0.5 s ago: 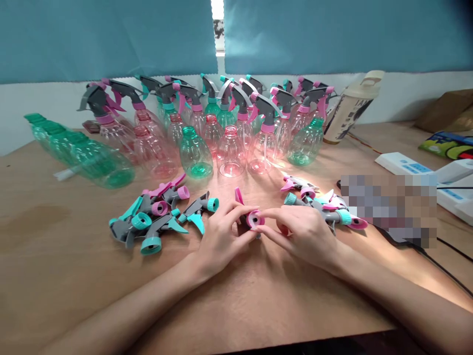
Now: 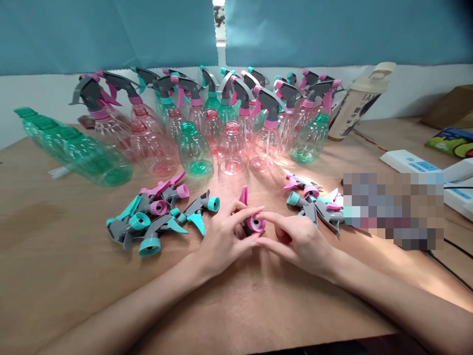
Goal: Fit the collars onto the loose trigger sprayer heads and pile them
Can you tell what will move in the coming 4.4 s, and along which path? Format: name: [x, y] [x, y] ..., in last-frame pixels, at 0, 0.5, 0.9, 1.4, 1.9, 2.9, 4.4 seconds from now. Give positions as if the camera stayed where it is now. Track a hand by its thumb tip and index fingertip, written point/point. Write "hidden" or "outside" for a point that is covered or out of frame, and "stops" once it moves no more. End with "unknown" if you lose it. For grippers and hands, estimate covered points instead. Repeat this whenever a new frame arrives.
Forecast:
white ring gasket: [256, 223] [261, 225] hidden hidden hidden [275, 215] [262, 229]
left hand: [261, 232]/[264, 211] [263, 234]/[269, 214] [265, 234]/[269, 219] [260, 238]/[268, 231] [263, 238]/[271, 229] [265, 237]/[269, 222] [264, 236]/[267, 222]
right hand: [259, 240]/[256, 216] [259, 244]/[259, 225] [258, 246]/[254, 224] [266, 232]/[255, 227] [269, 232]/[259, 230] [287, 213]/[284, 222] [276, 235]/[270, 231]

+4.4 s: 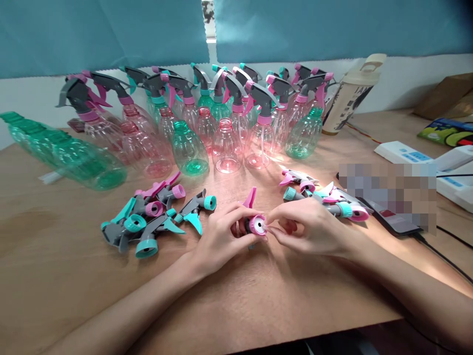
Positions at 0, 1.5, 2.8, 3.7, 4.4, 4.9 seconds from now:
pink and grey sprayer head: [253, 224] [253, 222] [198, 209] [206, 186] [193, 193] [187, 192]
teal and grey sprayer head: [194, 207] [194, 207] [194, 207] [194, 207] [206, 220] [194, 226]
teal and grey sprayer head: [154, 234] [154, 234] [154, 234] [154, 234] [154, 234] [169, 248]
white ring gasket: [259, 226] [260, 224] [183, 221] hidden hidden hidden
left hand: [261, 233]/[264, 218] [262, 233]/[266, 215] [191, 236]/[191, 204] [198, 198]/[193, 193] [170, 216]/[182, 209] [172, 240]/[181, 227]
right hand: [273, 231]/[268, 227] [267, 229]/[260, 222] [253, 250]/[242, 250] [206, 218]/[209, 200] [205, 239]/[214, 227] [190, 249]/[194, 236]

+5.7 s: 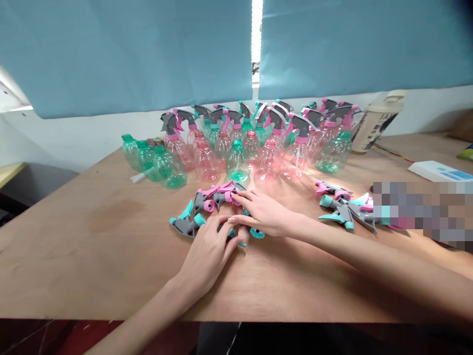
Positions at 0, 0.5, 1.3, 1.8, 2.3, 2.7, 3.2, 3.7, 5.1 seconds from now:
pink and grey sprayer head: [333, 190] [333, 190] [333, 190] [327, 183] [304, 184] [279, 214] [273, 221] [272, 223] [280, 234]
teal and grey sprayer head: [250, 226] [238, 231] [254, 211] stops
teal and grey sprayer head: [234, 236] [227, 227] [217, 223] stops
white ring gasket: hidden hidden hidden hidden hidden [285, 210] [274, 216] [273, 218] [280, 228]
left hand: [240, 238]/[240, 225] [231, 224]/[233, 217] [324, 218]/[330, 208] [346, 223]/[347, 212] [296, 212]/[302, 205] [283, 222]/[278, 204] [275, 224]/[274, 208] [275, 226]/[274, 213] [279, 233]/[281, 228]
right hand: [231, 221]/[229, 196] [224, 209]/[228, 200] [342, 189]/[343, 191] [328, 186]/[342, 181] [312, 191]/[314, 174] [288, 218]/[280, 198] [286, 216]/[277, 208] [293, 238]/[297, 233] [290, 235]/[282, 234]

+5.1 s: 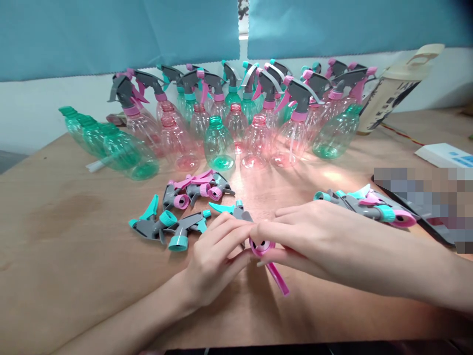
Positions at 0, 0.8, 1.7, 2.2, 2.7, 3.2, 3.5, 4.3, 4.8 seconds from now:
pink and grey sprayer head: [262, 248] [267, 251] [266, 255] [261, 246] [260, 245] [259, 245] [259, 242] [260, 249] [263, 258]
white ring gasket: [262, 244] hidden hidden [264, 225] [261, 238] [259, 240] [259, 236] [261, 242] [265, 251]
left hand: [260, 248]/[262, 243] [264, 255]/[272, 243] [267, 259]/[270, 243] [260, 249]/[264, 231] [255, 244]/[261, 232] [258, 246]/[261, 231] [257, 245]/[262, 223] [264, 254]/[266, 230] [271, 265]/[269, 240]
right hand: [273, 254]/[263, 252] [284, 253]/[265, 258] unknown

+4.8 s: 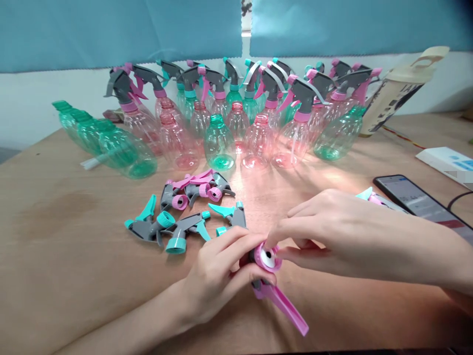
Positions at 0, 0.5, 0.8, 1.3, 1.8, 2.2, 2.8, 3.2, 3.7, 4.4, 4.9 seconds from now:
pink and grey sprayer head: [265, 264] [261, 255] [263, 253] [263, 256] [260, 249] [257, 246] [258, 245] [260, 251] [258, 311] [197, 199] [203, 216]
white ring gasket: [268, 256] [263, 248] [264, 246] [265, 250] [260, 245] [257, 239] [259, 239] hidden hidden [190, 199] hidden
left hand: [274, 271]/[272, 245] [271, 263]/[269, 240] [265, 257]/[268, 241] [268, 262]/[273, 239] [258, 248]/[264, 228] [255, 247]/[269, 224] [261, 247]/[271, 219] [265, 255]/[273, 222] [250, 322]/[277, 288] [200, 213]/[200, 187] [206, 229]/[204, 209]
right hand: [287, 247]/[285, 257] [280, 250]/[277, 251] [272, 252]/[278, 254] [288, 243]/[281, 252] [267, 240]/[268, 239] [279, 241]/[264, 240] [278, 236]/[269, 238] [289, 251]/[293, 262] [275, 332]/[299, 339] [318, 280]/[302, 258] [348, 259]/[338, 248]

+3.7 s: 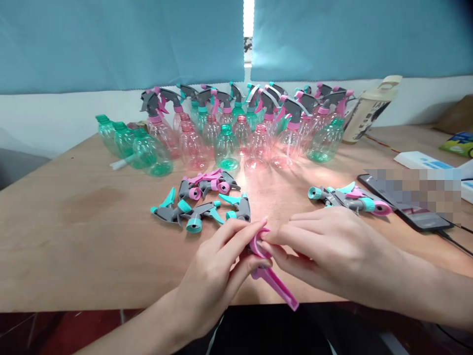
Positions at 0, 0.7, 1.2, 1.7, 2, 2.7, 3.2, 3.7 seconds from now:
pink and grey sprayer head: [261, 249] [212, 185] [216, 201] [216, 196] stops
teal and grey sprayer head: [326, 197] [326, 197] [326, 197] [326, 197] [324, 197] [302, 192] [292, 219] [292, 225]
teal and grey sprayer head: [356, 203] [356, 203] [356, 203] [356, 203] [356, 203] [323, 205] stops
pink and grey sprayer head: [378, 207] [378, 207] [378, 207] [360, 204] [348, 202] [320, 197] [338, 198] [346, 186]
left hand: [256, 254]/[272, 225] [216, 191]/[216, 174] [219, 208]/[217, 195] [293, 215]/[296, 197] [312, 199]/[310, 190] [317, 199]/[317, 182] [306, 217]/[300, 203] [302, 225]/[300, 212]
right hand: [271, 246]/[288, 259] [304, 235]/[293, 224] [330, 230]/[324, 224] [341, 215]/[339, 192] [343, 204]/[341, 186] [320, 219]/[309, 191] [345, 206]/[323, 190] [362, 185]/[344, 188]

